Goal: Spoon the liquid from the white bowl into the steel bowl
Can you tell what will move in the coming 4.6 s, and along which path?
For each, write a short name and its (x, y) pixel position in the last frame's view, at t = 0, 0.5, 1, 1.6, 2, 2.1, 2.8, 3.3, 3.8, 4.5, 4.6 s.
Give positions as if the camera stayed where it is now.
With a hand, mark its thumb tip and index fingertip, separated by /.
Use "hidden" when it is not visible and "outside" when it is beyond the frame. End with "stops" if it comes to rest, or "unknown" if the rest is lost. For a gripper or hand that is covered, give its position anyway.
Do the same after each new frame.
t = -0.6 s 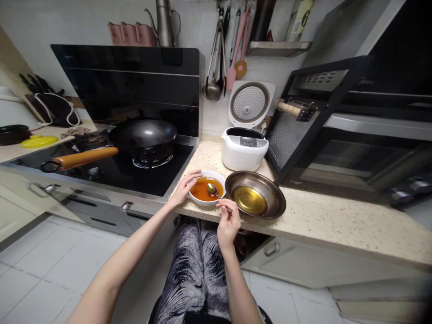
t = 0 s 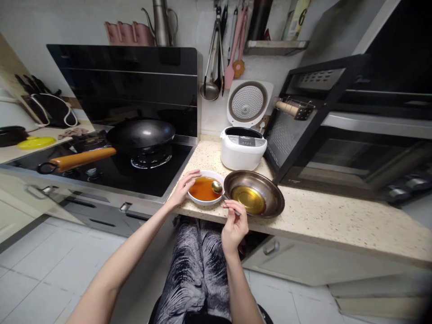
metal spoon: (221, 193) (230, 192) (239, 194) (239, 192) (230, 190) (224, 190) (214, 194) (214, 194) (221, 193) (241, 192) (240, 192)
right hand: (233, 208)/(226, 208) (243, 210)/(237, 208) (247, 209)/(242, 205) (241, 210)/(233, 202) (237, 213)/(231, 209) (231, 212)/(225, 209) (218, 207)/(212, 206) (223, 206)/(217, 206) (233, 209)/(227, 208) (246, 210)/(241, 206) (245, 210)/(240, 205)

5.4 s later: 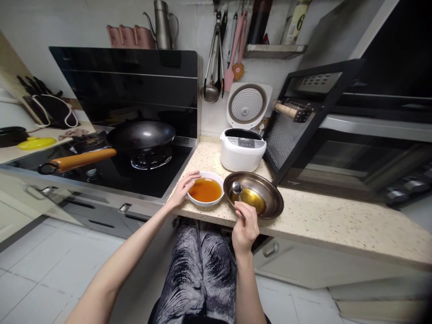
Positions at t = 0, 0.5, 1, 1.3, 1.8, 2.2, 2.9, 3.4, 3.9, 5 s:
metal spoon: (238, 193) (218, 194) (213, 197) (213, 197) (215, 196) (216, 195) (235, 192) (247, 198) (247, 202) (210, 195)
right hand: (240, 211)/(233, 206) (223, 212)/(216, 210) (220, 209)/(214, 208) (218, 207)/(213, 207) (224, 208)/(217, 208) (226, 209)/(220, 209) (244, 205)/(239, 204) (248, 214)/(240, 207) (250, 215)/(242, 209) (218, 203)/(212, 202)

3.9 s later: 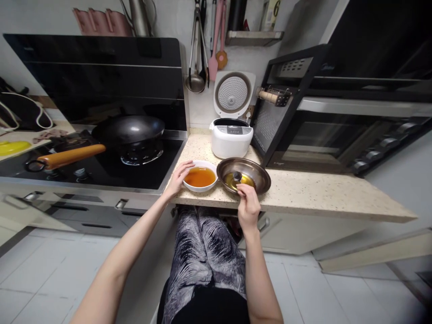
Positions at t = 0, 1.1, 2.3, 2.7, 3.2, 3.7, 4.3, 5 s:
metal spoon: (239, 182) (205, 180) (217, 174) (231, 176) (232, 178) (232, 177) (213, 178) (209, 180)
right hand: (242, 193)/(235, 188) (213, 186)/(208, 186) (230, 183)/(225, 183) (240, 188)/(236, 187) (238, 191)/(232, 186) (236, 193)/(229, 187) (214, 193)/(206, 191) (217, 188)/(211, 188)

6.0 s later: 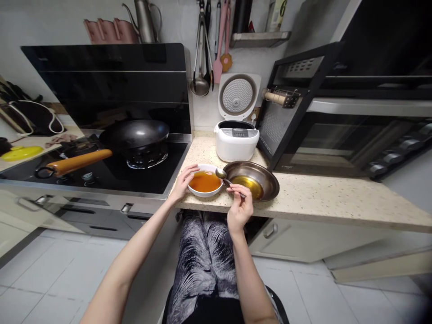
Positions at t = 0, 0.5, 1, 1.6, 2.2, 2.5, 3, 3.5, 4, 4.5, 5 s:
metal spoon: (225, 178) (239, 182) (242, 181) (241, 183) (214, 186) (213, 186) (211, 187) (214, 186) (228, 180) (237, 181) (240, 181)
right hand: (238, 192)/(232, 191) (242, 196)/(236, 193) (243, 196)/(236, 189) (245, 196)/(239, 193) (221, 199)/(214, 199) (219, 197)/(213, 197) (220, 196)/(213, 197) (225, 197)/(218, 197) (238, 194)/(232, 193) (243, 194)/(238, 192) (240, 196)/(233, 191)

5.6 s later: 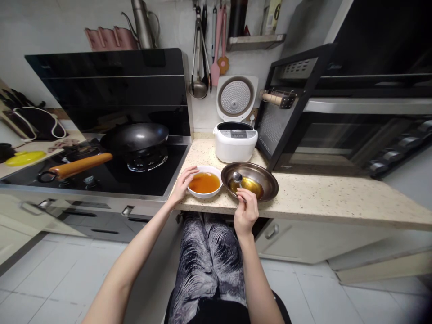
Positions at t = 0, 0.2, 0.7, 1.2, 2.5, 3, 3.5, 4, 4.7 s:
metal spoon: (240, 183) (229, 183) (214, 187) (213, 187) (234, 181) (237, 183) (235, 182) (234, 183) (215, 185)
right hand: (241, 197)/(236, 193) (238, 200)/(231, 198) (220, 199)/(214, 198) (219, 197)/(213, 197) (244, 196)/(239, 194) (237, 197)/(233, 196) (234, 200)/(226, 195) (238, 200)/(232, 197) (217, 195)/(211, 194)

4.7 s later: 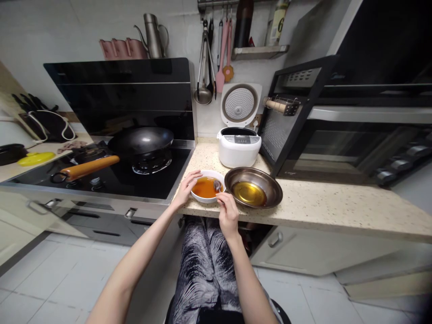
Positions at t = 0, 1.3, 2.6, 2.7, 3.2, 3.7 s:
metal spoon: (219, 190) (227, 187) (241, 187) (241, 187) (226, 188) (219, 191)
right hand: (220, 200)/(214, 198) (239, 201)/(234, 201) (242, 204)/(234, 198) (242, 204)/(233, 197) (229, 208)/(222, 204) (221, 203)/(214, 200)

